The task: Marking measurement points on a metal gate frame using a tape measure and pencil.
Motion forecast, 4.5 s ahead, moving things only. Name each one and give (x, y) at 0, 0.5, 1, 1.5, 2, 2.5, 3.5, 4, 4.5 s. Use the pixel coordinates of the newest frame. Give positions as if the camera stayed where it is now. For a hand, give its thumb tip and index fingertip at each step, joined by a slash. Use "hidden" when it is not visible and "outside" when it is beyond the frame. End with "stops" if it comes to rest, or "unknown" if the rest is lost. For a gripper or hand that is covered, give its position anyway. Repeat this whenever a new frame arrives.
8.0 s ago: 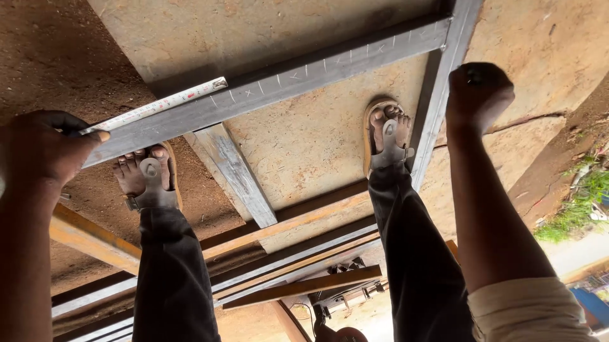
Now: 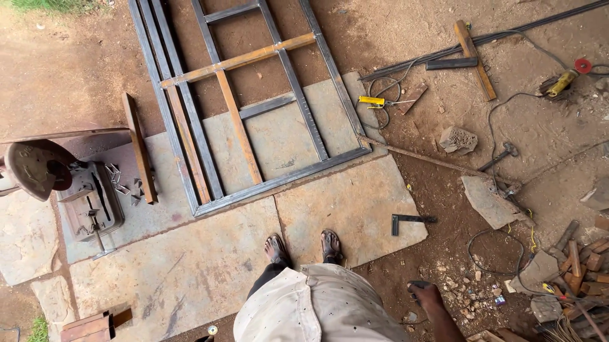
tape measure with white blade: hidden hidden hidden (358, 186) (376, 154) (334, 183) (385, 81) (379, 86) (380, 87)
small white chalk pencil: hidden hidden hidden hidden hidden hidden (440, 70) (441, 82) (442, 85)
right hand: (410, 287)/(409, 283) (384, 293)/(385, 294) (383, 278)/(384, 274) (364, 192)/(362, 187) (471, 137)/(471, 133) (517, 201)/(517, 201) (441, 69)/(438, 70) (442, 82)/(440, 81) (443, 85)/(442, 85)

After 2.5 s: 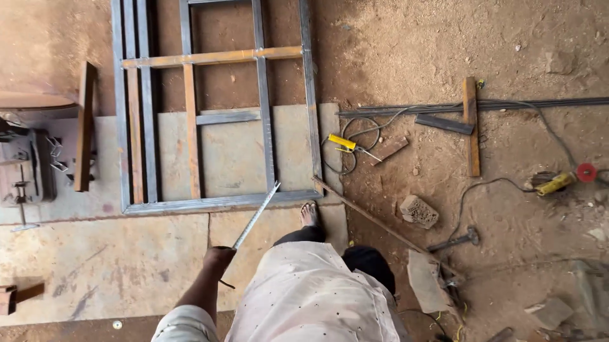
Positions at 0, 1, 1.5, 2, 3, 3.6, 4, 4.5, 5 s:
tape measure with white blade: (236, 246) (360, 118) (357, 118) (357, 119) (356, 115) stops
small white chalk pencil: hidden (410, 132) (411, 144) stops
left hand: (236, 249)/(232, 253) (361, 118)/(357, 127) (357, 119)/(356, 123) (358, 120)/(357, 125) (356, 117)/(355, 120) stops
right hand: (425, 317)/(428, 314) (412, 132)/(409, 131) (412, 144)/(410, 143) (411, 148)/(411, 147) stops

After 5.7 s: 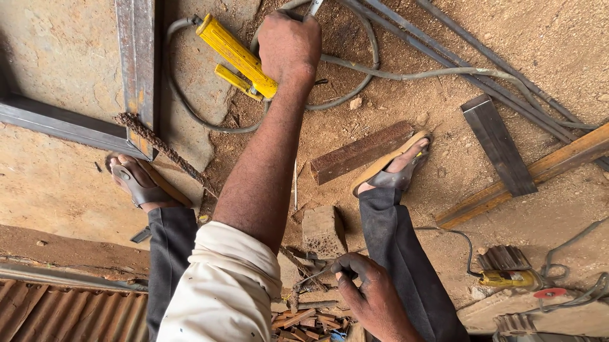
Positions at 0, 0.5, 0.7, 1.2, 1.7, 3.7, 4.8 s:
tape measure with white blade: (312, 12) (312, 14) (313, 13) (313, 12) (313, 11) (104, 265) hidden
left hand: (304, 19)/(298, 27) (306, 21)/(300, 30) (305, 21)/(301, 29) (306, 20)/(300, 30) (308, 18)/(302, 26) (109, 253)/(107, 254) unknown
right hand: (337, 275)/(337, 274) (339, 275)/(339, 275) (339, 274)/(339, 275) (338, 273)/(339, 275) (337, 273)/(339, 275) (349, 236)/(351, 226) unknown

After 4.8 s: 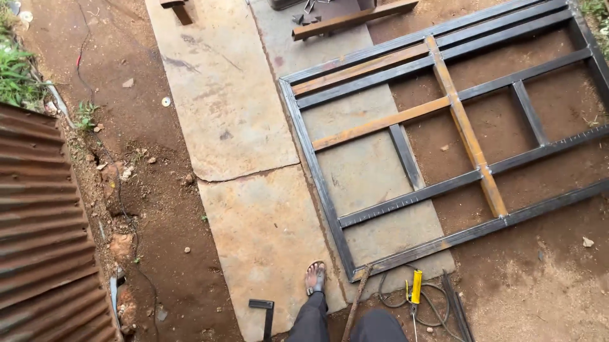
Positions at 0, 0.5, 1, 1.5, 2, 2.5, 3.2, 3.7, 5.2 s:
tape measure with white blade: hidden hidden (129, 127) (241, 80) (307, 125) (310, 134) stops
small white chalk pencil: hidden hidden (323, 195) (279, 192) (289, 166) (297, 169) (294, 166) (300, 164) (311, 148)

